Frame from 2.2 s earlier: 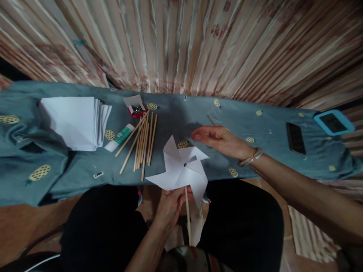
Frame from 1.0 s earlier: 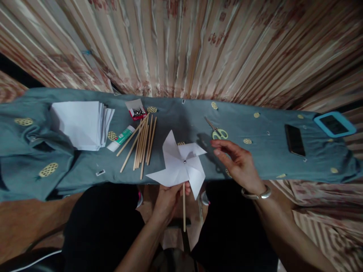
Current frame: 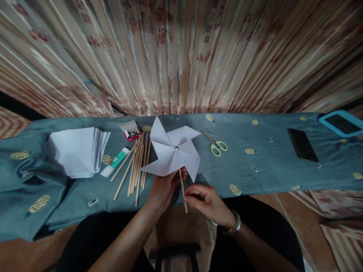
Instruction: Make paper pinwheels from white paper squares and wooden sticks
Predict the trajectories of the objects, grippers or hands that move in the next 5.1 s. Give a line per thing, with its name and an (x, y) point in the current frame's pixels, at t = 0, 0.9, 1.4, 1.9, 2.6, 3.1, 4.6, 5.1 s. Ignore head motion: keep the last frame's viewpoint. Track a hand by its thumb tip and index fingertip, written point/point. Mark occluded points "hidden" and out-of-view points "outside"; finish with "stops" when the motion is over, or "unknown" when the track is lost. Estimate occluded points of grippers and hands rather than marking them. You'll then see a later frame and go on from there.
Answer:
white paper pinwheel on a wooden stick: (176, 149) (176, 135) (176, 134) (183, 137) (185, 134) (182, 133) (184, 134) (185, 135)
left hand: (183, 166)/(181, 166) (185, 169)/(182, 164) (188, 169)/(181, 163) (191, 171)/(186, 165) (189, 169)/(187, 163) (187, 168)/(186, 164) (188, 168)/(187, 164) (189, 168)/(189, 166)
right hand: (182, 199)/(182, 200) (181, 179)/(177, 177) (204, 159)/(201, 161) (218, 137)/(213, 138) (203, 145)/(203, 144) (196, 152)/(195, 152) (203, 150)/(202, 158) (190, 160)/(188, 166)

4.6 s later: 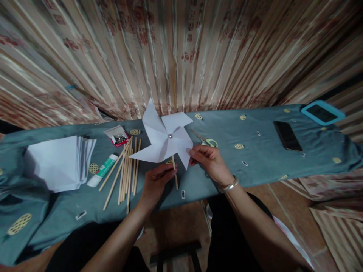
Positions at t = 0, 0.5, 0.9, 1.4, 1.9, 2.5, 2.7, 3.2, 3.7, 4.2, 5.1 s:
white paper pinwheel on a wooden stick: (170, 137) (171, 137) (171, 137) (176, 139) (170, 137) (169, 137) (170, 138) (178, 141) (176, 140) stops
left hand: (178, 171)/(176, 166) (178, 170)/(179, 168) (177, 172)/(177, 167) (179, 174)/(178, 169) (177, 171)/(175, 165) (176, 171)/(176, 166) (177, 171)/(177, 169) (181, 176)/(180, 173) (180, 175)/(178, 170) stops
right hand: (188, 151)/(190, 159) (177, 163)/(177, 169) (188, 151)/(188, 160) (198, 143)/(198, 142) (192, 148)/(193, 153) (177, 164)/(182, 167) (175, 168)/(178, 170) (203, 141)/(203, 136) (199, 147)/(200, 150) (192, 155)/(194, 159) (180, 167)/(179, 172)

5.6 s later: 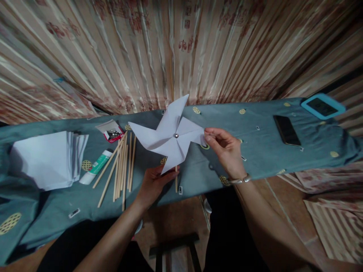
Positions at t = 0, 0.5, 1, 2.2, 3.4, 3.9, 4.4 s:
white paper pinwheel on a wooden stick: (176, 136) (172, 135) (165, 133) (161, 136) (152, 132) (231, 101) (244, 110)
left hand: (179, 173)/(178, 168) (178, 171)/(175, 166) (176, 169)/(174, 163) (176, 170)/(178, 167) (175, 167)/(173, 160) (170, 173)/(169, 164) (170, 173)/(169, 165)
right hand: (204, 137)/(206, 132) (197, 142)/(199, 146) (189, 149)/(194, 156) (171, 166)/(172, 171) (171, 174)/(173, 175) (236, 137)/(238, 140) (252, 134)/(255, 136)

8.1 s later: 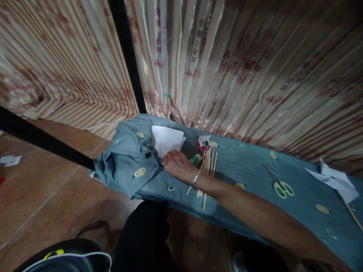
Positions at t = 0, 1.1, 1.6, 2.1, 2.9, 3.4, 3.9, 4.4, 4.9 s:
white paper square: (167, 141) (167, 143) (168, 142) (224, 156) (267, 208) (264, 203) (258, 199) stops
right hand: (168, 162)/(168, 162) (176, 158)/(176, 159) (178, 155)/(177, 157) (249, 178)/(242, 173) (306, 237)/(294, 230) (275, 208)/(269, 206) (267, 200)/(263, 199) (267, 199)/(265, 199) (268, 199)/(267, 199)

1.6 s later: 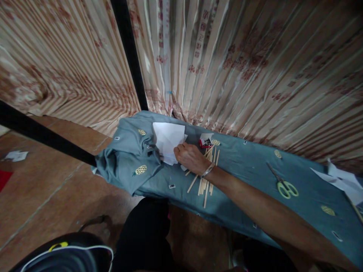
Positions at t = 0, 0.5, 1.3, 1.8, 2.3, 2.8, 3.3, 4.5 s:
white paper square: (169, 140) (228, 155) (276, 209) (273, 204) (266, 199) (266, 198) (266, 198) (260, 198)
right hand: (180, 153)/(178, 155) (252, 177)/(245, 172) (309, 239)/(297, 231) (278, 208)/(271, 206) (269, 200)/(266, 199) (270, 198)/(268, 198) stops

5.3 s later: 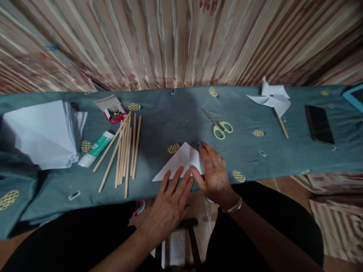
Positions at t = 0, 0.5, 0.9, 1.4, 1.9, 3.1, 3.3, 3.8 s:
white paper square: (183, 162) (187, 163) (188, 165) (187, 165) (202, 160) (193, 176) (190, 172) (187, 160)
left hand: (188, 202)/(193, 180) (164, 202)/(175, 185) (152, 206)/(160, 189) (155, 206)/(158, 191) (192, 196)/(216, 189) (176, 194)/(185, 189) (174, 193)/(185, 185) (173, 176)/(176, 173)
right hand: (192, 167)/(198, 146) (220, 169)/(224, 151) (226, 168)/(222, 152) (205, 172)/(204, 159) (222, 173)/(217, 173) (215, 184)/(204, 176) (209, 187)/(197, 180) (208, 168)/(204, 167)

